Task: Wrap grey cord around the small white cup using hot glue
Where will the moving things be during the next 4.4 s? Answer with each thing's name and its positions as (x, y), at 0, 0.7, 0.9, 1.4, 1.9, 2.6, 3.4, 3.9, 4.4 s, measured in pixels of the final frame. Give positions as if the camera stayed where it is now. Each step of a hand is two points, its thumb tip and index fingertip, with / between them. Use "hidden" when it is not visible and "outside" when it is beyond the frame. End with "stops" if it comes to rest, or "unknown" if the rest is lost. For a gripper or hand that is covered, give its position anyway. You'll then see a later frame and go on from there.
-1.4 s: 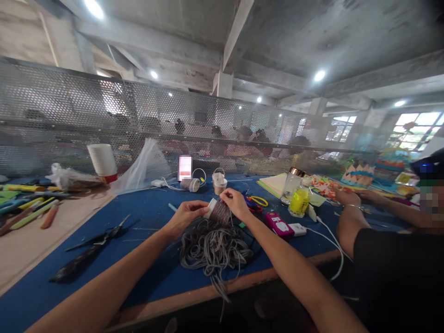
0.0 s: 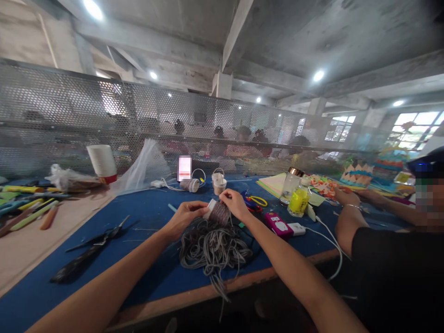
small white cup wrapped in grey cord: (218, 211) (218, 209) (217, 206) (211, 200) (211, 201) (209, 199) (203, 195) stops
left hand: (208, 210)/(212, 208) (209, 210)/(212, 207) (207, 207)/(210, 204) (202, 201)/(204, 199) (202, 202)/(204, 202) (200, 200)/(202, 198) (195, 197)/(195, 197) stops
right hand: (222, 196)/(221, 200) (220, 195)/(220, 198) (222, 191)/(219, 195) (215, 201)/(215, 194) (212, 206)/(212, 193) (213, 205)/(214, 191) (228, 188)/(225, 190) (248, 197)/(253, 197) (246, 203)/(247, 199)

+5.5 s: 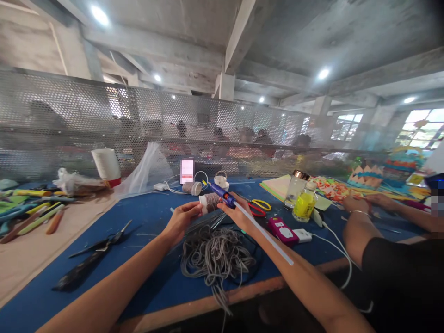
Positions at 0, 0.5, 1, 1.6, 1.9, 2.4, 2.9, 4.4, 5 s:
small white cup wrapped in grey cord: (210, 202) (207, 200) (203, 197) (202, 196) (206, 200) (202, 194) stops
blue hot glue gun: (223, 195) (224, 196) (222, 197) (222, 199) (220, 202) (221, 201) (219, 203) stops
left hand: (203, 206)/(204, 204) (202, 205)/(203, 201) (199, 203)/(200, 200) (199, 204)/(201, 200) (202, 206)/(204, 202) (197, 202)/(198, 199) stops
right hand: (221, 205)/(222, 201) (220, 204)/(220, 202) (218, 208)/(215, 204) (219, 207)/(217, 204) (217, 210)/(214, 205) (217, 210)/(216, 210) (217, 212)/(219, 210) (216, 212)/(217, 205) (217, 212)/(218, 206)

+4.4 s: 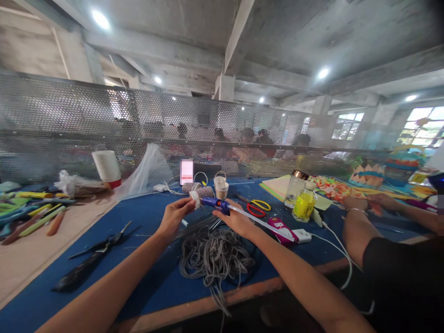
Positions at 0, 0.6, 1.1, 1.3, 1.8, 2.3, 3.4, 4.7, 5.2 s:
small white cup wrapped in grey cord: (202, 195) (202, 195) (201, 195) (201, 195) (200, 195) (200, 196) (200, 199) (206, 201) (213, 209)
blue hot glue gun: (218, 204) (217, 205) (217, 205) (217, 205) (217, 206) (217, 206) (248, 188) (247, 201) (247, 201)
left hand: (196, 202)/(197, 200) (196, 202)/(196, 198) (194, 202)/(195, 198) (194, 201)/(195, 198) (193, 201)/(195, 198) (193, 201)/(194, 198) (192, 201)/(193, 200) (197, 204)/(199, 202) (203, 209)/(207, 208)
right hand: (215, 212)/(216, 206) (215, 213)/(217, 207) (215, 213)/(217, 207) (215, 213)/(217, 209) (215, 214)/(218, 210) (216, 214)/(218, 210) (248, 195)/(251, 189) (220, 205)/(220, 208) (218, 188)/(217, 191)

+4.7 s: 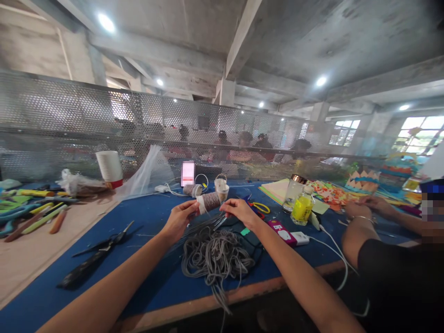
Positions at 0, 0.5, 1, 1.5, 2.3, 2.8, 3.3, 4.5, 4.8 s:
small white cup wrapped in grey cord: (208, 202) (215, 210) (218, 215) (219, 216) stops
left hand: (199, 204)/(202, 203) (206, 210)/(209, 209) (208, 213)/(210, 215) (209, 215)/(211, 216) (209, 215)/(211, 217) (210, 217)/(213, 218) (212, 219)/(214, 221) (210, 216)/(212, 218) (210, 216)/(212, 217)
right hand: (222, 206)/(221, 209) (220, 189)/(220, 193) (224, 188)/(223, 192) (227, 188)/(226, 191) (229, 189)/(229, 192) (229, 190)/(229, 193) (231, 190)/(231, 195) (226, 197)/(229, 200) (226, 198)/(229, 201)

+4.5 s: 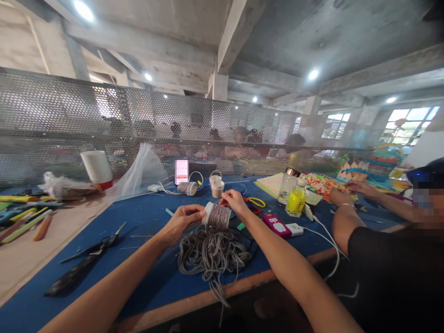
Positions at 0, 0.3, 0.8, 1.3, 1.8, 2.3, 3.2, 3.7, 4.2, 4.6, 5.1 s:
small white cup wrapped in grey cord: (217, 216) (216, 214) (215, 212) (212, 205) (207, 200) (206, 202) (211, 213) stops
left hand: (205, 214)/(207, 215) (204, 213)/(207, 214) (203, 211)/(206, 211) (201, 208)/(204, 206) (197, 203)/(199, 201) (196, 203)/(198, 203) (203, 210)/(204, 211) stops
right hand: (221, 193)/(224, 196) (221, 194)/(224, 197) (221, 197)/(223, 200) (221, 195)/(220, 194) (216, 195)/(213, 198) (213, 200)/(211, 194) (211, 201)/(211, 201) stops

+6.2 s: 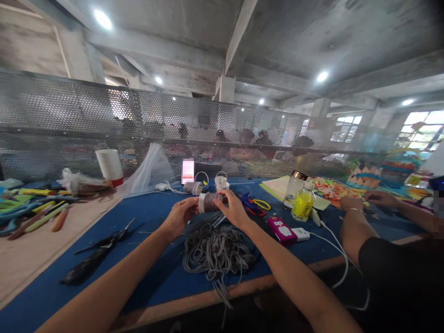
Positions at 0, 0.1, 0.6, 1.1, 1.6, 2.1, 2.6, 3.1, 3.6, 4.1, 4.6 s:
small white cup wrapped in grey cord: (210, 203) (210, 203) (214, 212) (212, 207) (208, 201) (213, 207) (207, 202) stops
blue hot glue gun: (247, 200) (247, 200) (247, 200) (247, 200) (247, 200) (247, 200) (247, 200) (246, 200) (245, 199) (247, 191) (239, 180)
left hand: (199, 200)/(203, 202) (200, 202)/(202, 202) (207, 209)/(208, 210) (204, 205)/(205, 205) (202, 202)/(203, 201) (207, 208)/(208, 207) (200, 201)/(200, 200) stops
right hand: (216, 201)/(217, 194) (216, 201)/(217, 193) (218, 202)/(214, 201) (218, 200)/(216, 199) (218, 204)/(214, 196) (219, 200)/(220, 201) (224, 195)/(222, 198) (245, 192)/(246, 191) (247, 206)/(253, 198) (249, 197)/(253, 193) (234, 187)/(232, 186)

